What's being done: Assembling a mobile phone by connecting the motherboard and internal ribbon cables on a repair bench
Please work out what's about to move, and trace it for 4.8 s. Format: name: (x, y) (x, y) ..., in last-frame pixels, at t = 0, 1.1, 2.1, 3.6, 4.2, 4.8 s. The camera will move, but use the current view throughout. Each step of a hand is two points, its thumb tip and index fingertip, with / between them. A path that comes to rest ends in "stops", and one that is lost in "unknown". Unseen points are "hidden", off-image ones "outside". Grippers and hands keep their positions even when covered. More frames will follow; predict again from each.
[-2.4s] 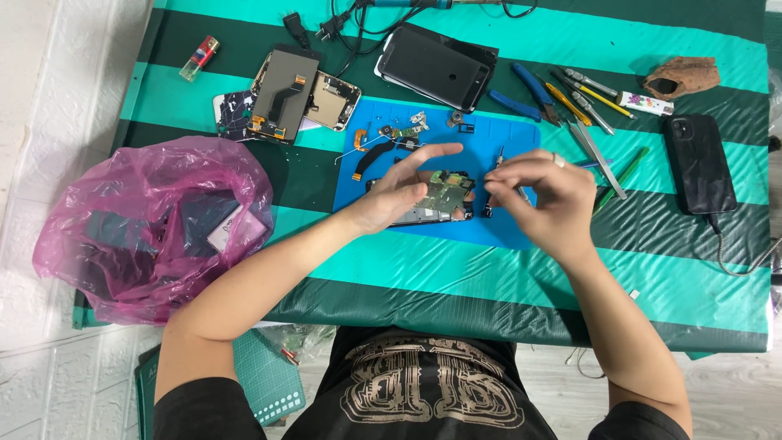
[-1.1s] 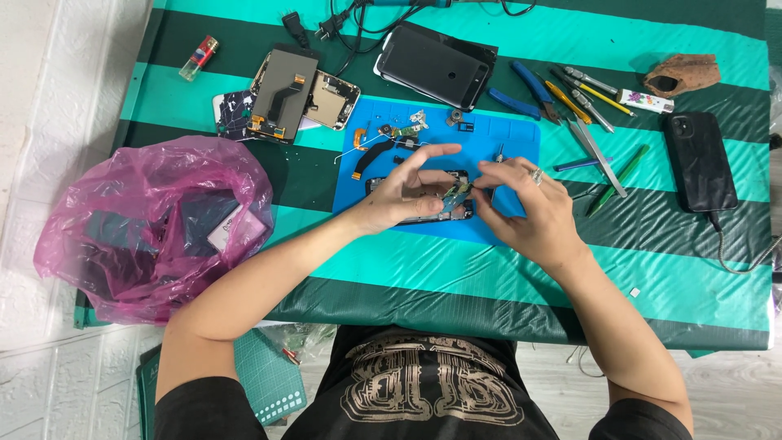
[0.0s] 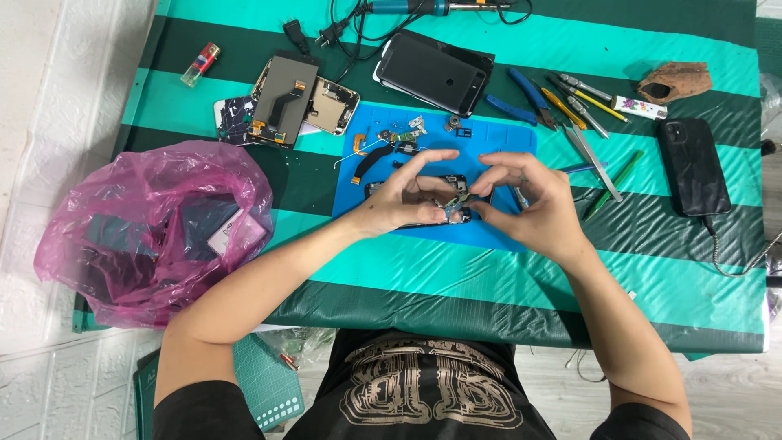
green phone motherboard: (453, 205) (454, 218) (452, 198) (452, 199) (451, 198) (442, 187)
left hand: (445, 223)/(457, 154) (438, 245)/(464, 156) (458, 226)/(451, 151) (453, 224)/(463, 154) (454, 229)/(461, 153) (448, 218)/(437, 133)
right hand: (470, 206)/(475, 159) (474, 211)/(480, 172) (503, 164)/(507, 150) (500, 162)/(499, 158) (487, 175)/(480, 164) (491, 180)/(499, 165)

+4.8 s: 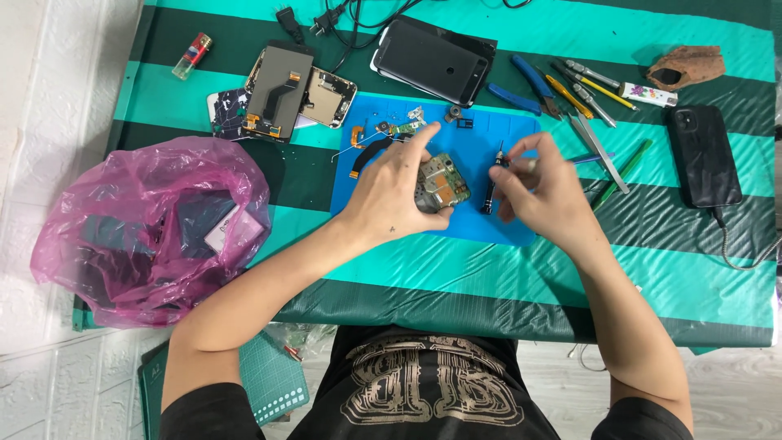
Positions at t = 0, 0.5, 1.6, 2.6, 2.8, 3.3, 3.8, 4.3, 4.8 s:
green phone motherboard: (442, 182) (440, 183) (458, 185) (464, 180) (464, 183) (476, 188) (477, 191) (471, 191) (460, 185)
open phone chassis: (419, 198) (421, 213) (453, 226) (454, 216) (453, 219) (466, 225) (468, 226) (462, 225) (448, 218)
left hand: (449, 214)/(437, 126) (455, 218)/(413, 119) (445, 187)/(438, 201) (451, 202)/(444, 203) (451, 203)/(446, 207) (454, 213)/(457, 213) (451, 210)/(449, 222) (443, 202)/(441, 223) (436, 191)/(439, 204)
right hand: (494, 175)/(502, 159) (455, 191)/(446, 200) (462, 198)/(457, 192) (457, 201)/(460, 185) (453, 198)/(459, 184) (466, 194)/(473, 181) (464, 205)/(473, 185) (471, 199)/(471, 185) (479, 198)/(469, 187)

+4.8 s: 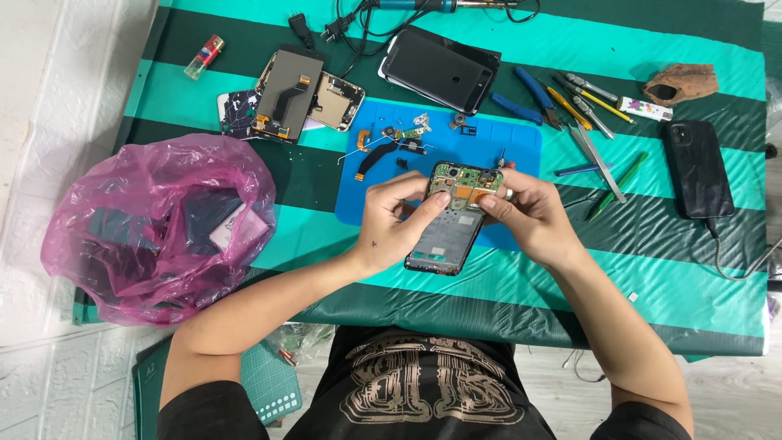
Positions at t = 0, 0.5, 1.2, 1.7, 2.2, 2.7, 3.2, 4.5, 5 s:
green phone motherboard: (466, 187) (460, 185) (465, 192) (466, 194) (464, 201) (465, 200) (453, 181) (451, 191) (451, 194)
left hand: (443, 191)/(446, 204) (437, 189)/(420, 216) (443, 193)/(445, 206) (445, 197)/(451, 194) (448, 200)/(454, 192) (449, 200)/(457, 189) (455, 189)/(452, 190) (446, 198)/(441, 198) (447, 202)/(443, 202)
right hand: (483, 201)/(473, 190) (479, 221)/(469, 180) (483, 210)/(478, 194) (485, 207)/(485, 206) (477, 202)/(472, 193) (478, 198)/(473, 194) (455, 200)/(460, 175) (475, 185)/(474, 171) (477, 186)/(475, 180)

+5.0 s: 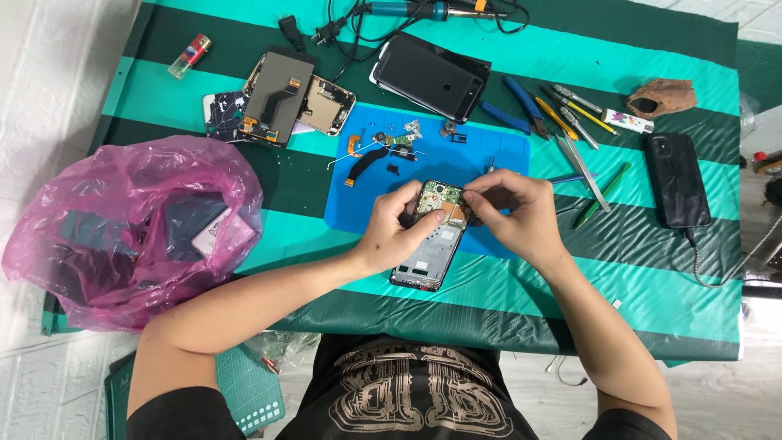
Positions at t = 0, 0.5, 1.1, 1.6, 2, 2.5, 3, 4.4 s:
green phone motherboard: (442, 204) (446, 216) (445, 218) (447, 216) (447, 215) (446, 227) (445, 230) (449, 225)
open phone chassis: (433, 237) (436, 245) (435, 246) (437, 242) (437, 241) (438, 250) (438, 248) (448, 222)
left hand: (439, 212)/(434, 212) (445, 222)/(440, 223) (441, 225)/(439, 224) (441, 222)/(441, 219) (443, 221)/(437, 223) (440, 234)/(437, 234) (440, 234)/(438, 233) (439, 219)/(449, 216)
right hand: (468, 196)/(467, 190) (468, 207)/(471, 201) (471, 207)/(461, 200) (480, 201)/(470, 188) (471, 206)/(469, 201) (471, 219)/(470, 210) (473, 219)/(462, 215) (475, 220)/(461, 216)

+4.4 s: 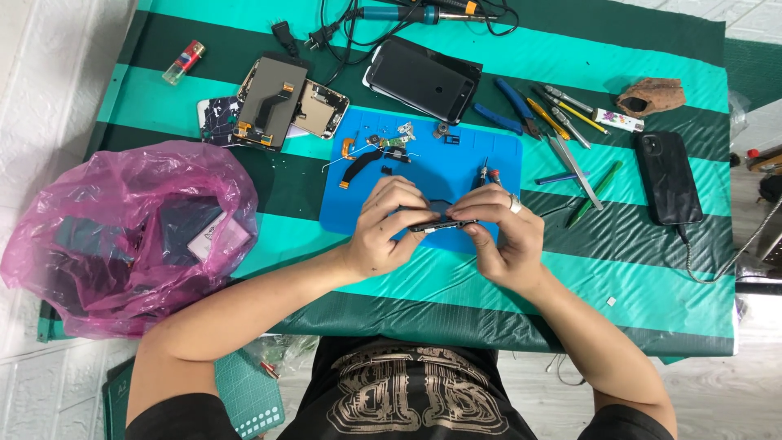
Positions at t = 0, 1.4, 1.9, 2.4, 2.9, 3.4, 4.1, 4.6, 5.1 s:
green phone motherboard: (441, 224) (445, 224) (453, 180) (438, 177) (433, 191) (428, 194) (439, 210) stops
open phone chassis: (440, 221) (444, 220) (438, 212) (425, 210) (412, 220) (411, 221) (406, 207) stops
left hand: (431, 218)/(441, 215) (438, 224)/(444, 208) (444, 209)/(454, 182) (426, 192)/(431, 181) (421, 199)/(423, 174) (424, 210)/(407, 179) (398, 236)/(433, 171) (377, 166)/(383, 158) (382, 168)/(379, 171)
right hand: (466, 219)/(453, 215) (476, 222)/(462, 213) (482, 170)/(469, 164) (484, 169)/(480, 163) (489, 176)/(480, 174) (488, 192)/(475, 187) (488, 201)/(474, 200) stops

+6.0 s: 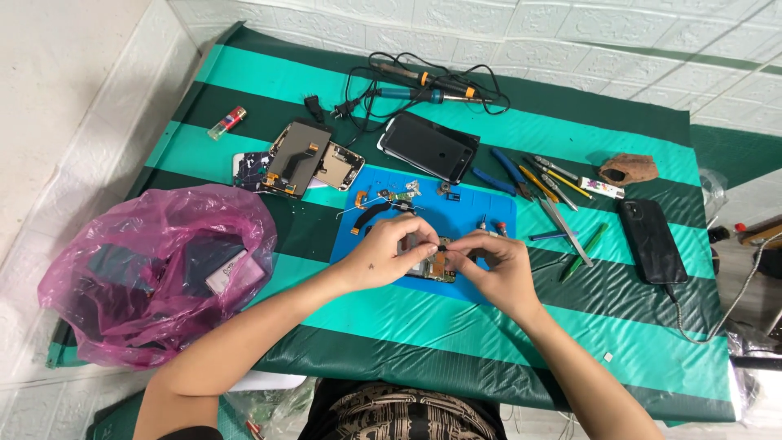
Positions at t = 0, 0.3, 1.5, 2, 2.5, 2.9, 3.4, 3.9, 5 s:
small black camera module: (441, 246) (444, 254) (453, 252) (447, 258) (446, 257) (445, 256) (449, 255) stops
left hand: (431, 247)/(435, 246) (438, 255)/(442, 253) (437, 267)/(434, 251) (434, 276)/(433, 256) (432, 276)/(432, 256) (433, 276)/(433, 257) (434, 278)/(438, 257) stops
right hand: (446, 257)/(445, 249) (448, 262)/(446, 251) (462, 261)/(457, 258) (460, 268)/(450, 265) (460, 265)/(447, 264) (466, 254)/(448, 260) (461, 259)/(459, 261) (459, 262)/(459, 264) (457, 265)/(458, 265)

